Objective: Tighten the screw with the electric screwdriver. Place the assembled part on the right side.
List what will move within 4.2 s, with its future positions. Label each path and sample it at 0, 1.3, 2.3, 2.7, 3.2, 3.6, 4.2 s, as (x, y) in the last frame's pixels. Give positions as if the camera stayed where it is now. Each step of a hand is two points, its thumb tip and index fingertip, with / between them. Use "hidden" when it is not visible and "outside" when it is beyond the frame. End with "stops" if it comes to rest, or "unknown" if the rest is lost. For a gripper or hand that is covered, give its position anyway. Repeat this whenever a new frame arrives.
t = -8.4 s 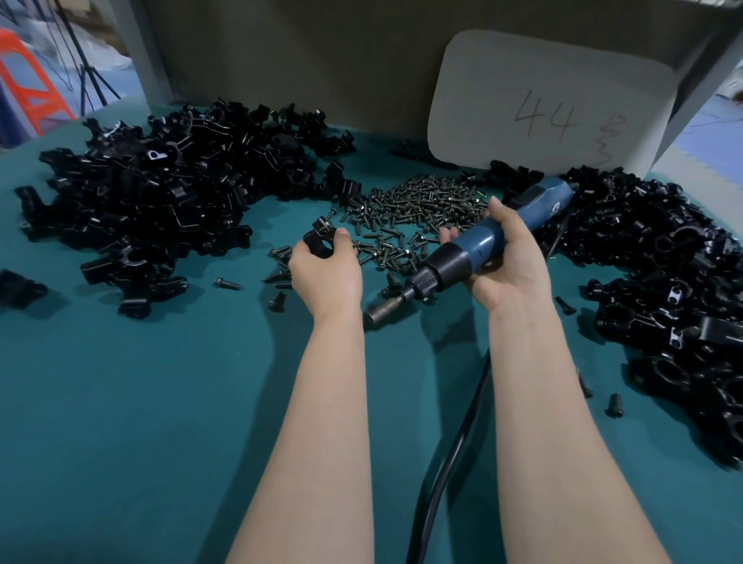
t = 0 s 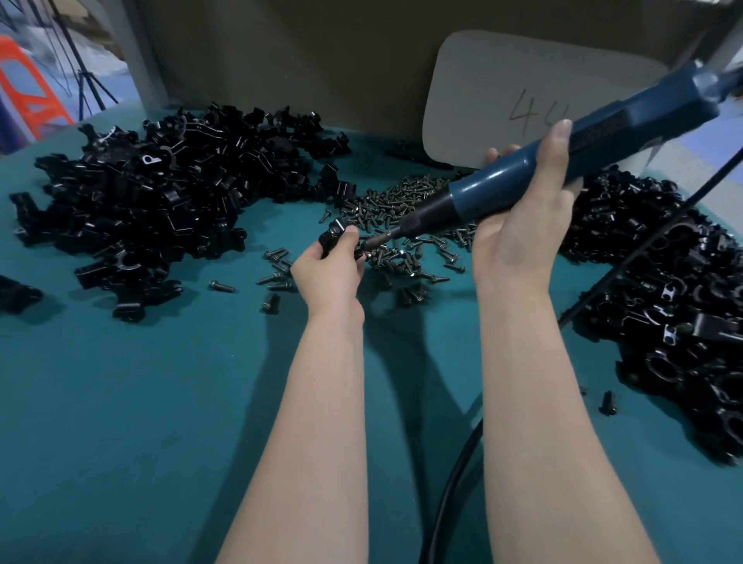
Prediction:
blue electric screwdriver: (551, 160) (531, 126) (575, 126) (481, 256) (454, 275) stops
black plastic clamp assembly: (334, 237) (331, 240) (386, 275) (374, 234) (419, 236) (618, 273) (675, 298)
left hand: (355, 231)/(351, 239) (344, 230)/(347, 245) (392, 256)/(388, 276) (389, 232)/(378, 199) (444, 227)/(423, 222) (609, 269)/(621, 276) (638, 299)/(659, 273)
right hand: (546, 141)/(550, 141) (476, 119)/(502, 109) (601, 79)/(531, 68) (463, 233)/(501, 203) (450, 234)/(475, 226) (637, 253)/(615, 265) (702, 299)/(695, 282)

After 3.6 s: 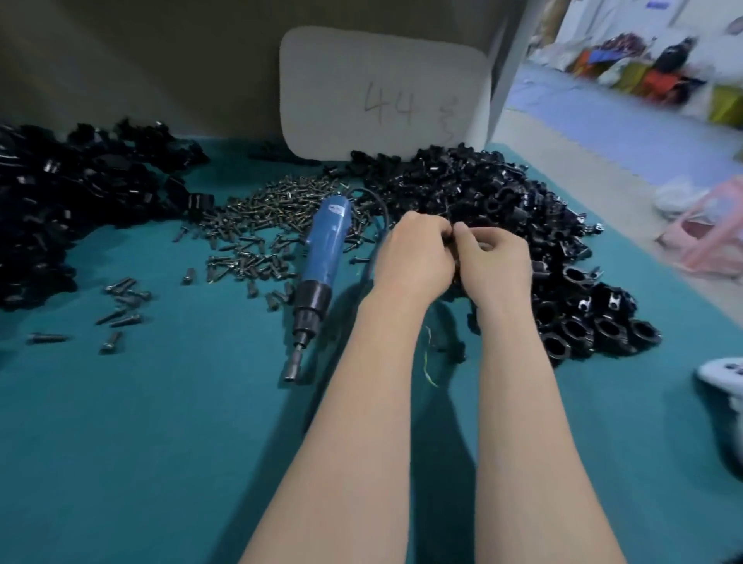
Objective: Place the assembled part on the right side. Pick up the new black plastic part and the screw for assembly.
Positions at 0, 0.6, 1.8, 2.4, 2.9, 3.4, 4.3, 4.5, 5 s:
black plastic clamp assembly: (450, 240) (498, 252) hidden hidden hidden hidden hidden hidden hidden
black plastic clamp body: (193, 203) (193, 203) (185, 206) (184, 209) (255, 155) (349, 189) (296, 208) (242, 214) (232, 233)
black plastic clamp half-ring: hidden hidden hidden hidden hidden (396, 232) (374, 186) (321, 186) (258, 223)
left hand: (441, 238)/(454, 242) (473, 258)/(488, 233) (151, 228)/(157, 221) (160, 229)/(164, 233) (239, 157)/(252, 173) (355, 199)/(353, 181) (305, 200)/(304, 201) (246, 205)/(244, 196) (216, 227)/(221, 202)
right hand: (459, 220)/(450, 233) (514, 249)/(508, 236) (197, 206)/(195, 195) (185, 211)/(197, 192) (239, 163)/(261, 141) (398, 247)/(396, 218) (371, 192)/(387, 185) (313, 196)/(326, 187) (258, 207)/(261, 201)

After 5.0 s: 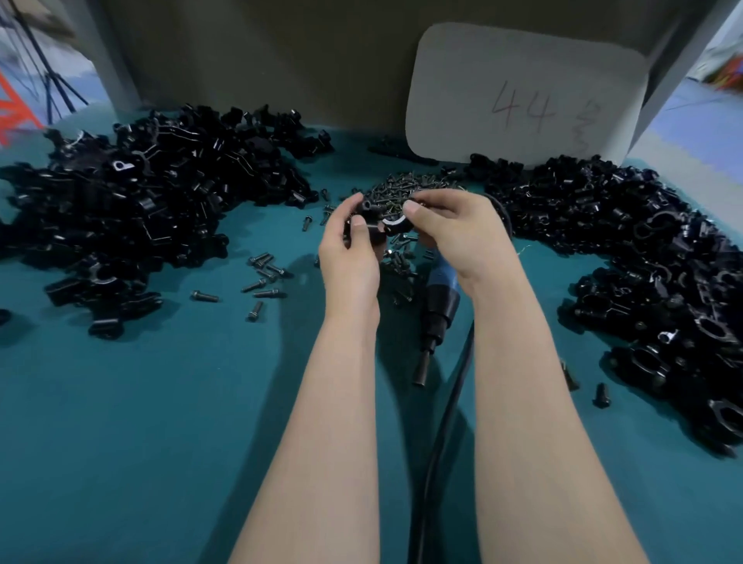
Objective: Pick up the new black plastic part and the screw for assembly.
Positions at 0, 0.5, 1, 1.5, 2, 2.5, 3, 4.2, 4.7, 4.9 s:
black plastic clamp body: (369, 226) (392, 224) (401, 219) (398, 219) (339, 221) (342, 224) (336, 222) (323, 223) (362, 230) (365, 230)
black plastic clamp half-ring: (396, 219) (403, 219) (409, 214) (404, 215) (346, 227) (349, 229) (346, 228) (333, 227) (367, 230) (369, 230)
left hand: (355, 218)/(368, 194) (375, 207)/(396, 210) (419, 214)/(394, 196) (420, 216)/(404, 210) (340, 216)/(346, 226) (345, 218)/(354, 230) (343, 221)/(334, 229) (329, 221)/(326, 227) (379, 216)/(359, 214) (385, 215)/(358, 214)
right hand: (401, 203)/(403, 197) (407, 193)/(408, 196) (419, 195)/(414, 189) (414, 198)/(410, 193) (385, 275)/(382, 255) (378, 260)/(375, 252) (367, 280)/(370, 269) (354, 264)/(353, 255) (387, 201)/(387, 203) (385, 206)/(383, 207)

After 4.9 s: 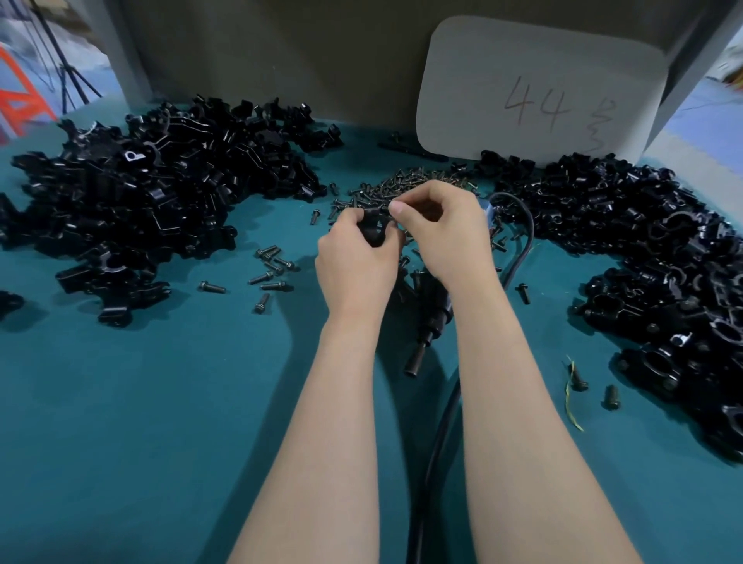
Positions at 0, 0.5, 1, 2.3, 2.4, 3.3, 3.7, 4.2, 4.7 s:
black plastic clamp body: (373, 224) (382, 229) (380, 230) (364, 221) (342, 216) (356, 212) (371, 207) stops
black plastic clamp half-ring: (377, 224) (385, 229) (385, 230) (368, 221) (347, 220) (363, 217) (382, 214) stops
small metal screw: (388, 212) (391, 217) (394, 220) (378, 212) (347, 202) (342, 191) (376, 189) (376, 191) (369, 190)
left hand: (393, 210)/(366, 208) (405, 219)/(382, 214) (397, 220)/(378, 231) (381, 216)/(378, 229) (349, 212)/(350, 218) (358, 206)/(360, 215) (381, 210)/(373, 209) (385, 206)/(387, 202) (380, 206)/(380, 203)
right hand: (394, 200)/(392, 201) (396, 208)/(395, 211) (403, 208)/(397, 210) (397, 190)/(401, 220) (385, 236)/(399, 245) (405, 210)/(380, 206) (372, 219)/(379, 218) (372, 209)/(376, 212) (371, 220)/(373, 230)

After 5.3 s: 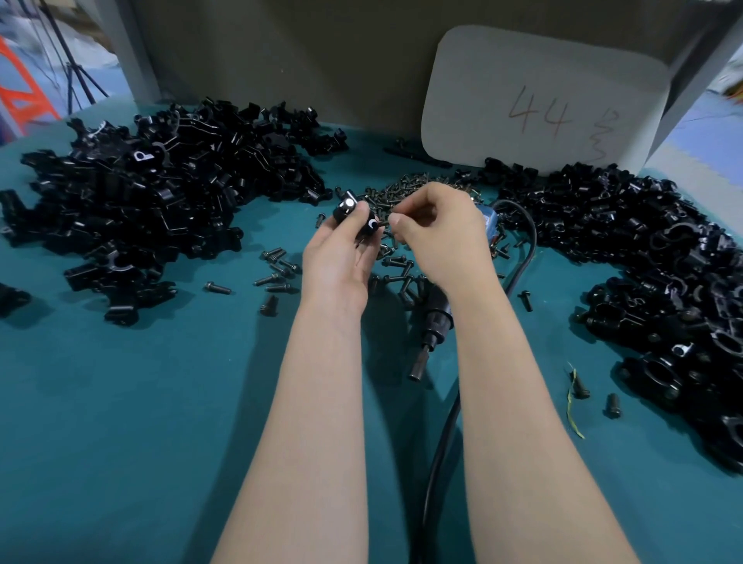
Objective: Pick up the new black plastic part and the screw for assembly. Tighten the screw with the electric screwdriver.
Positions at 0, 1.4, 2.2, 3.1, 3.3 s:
blue electric screwdriver: (441, 297) (441, 297) (441, 297) (499, 222) (497, 228)
small metal screw: (383, 224) (398, 216) (396, 221) (372, 216) (380, 225)
left hand: (368, 208)/(365, 211) (395, 211)/(393, 209) (391, 218)/(386, 212) (366, 200)/(374, 205) (380, 203)/(379, 209)
right hand: (393, 213)/(393, 212) (400, 204)/(406, 230) (397, 220)/(400, 233) (494, 190)/(499, 192) (493, 187)/(497, 189)

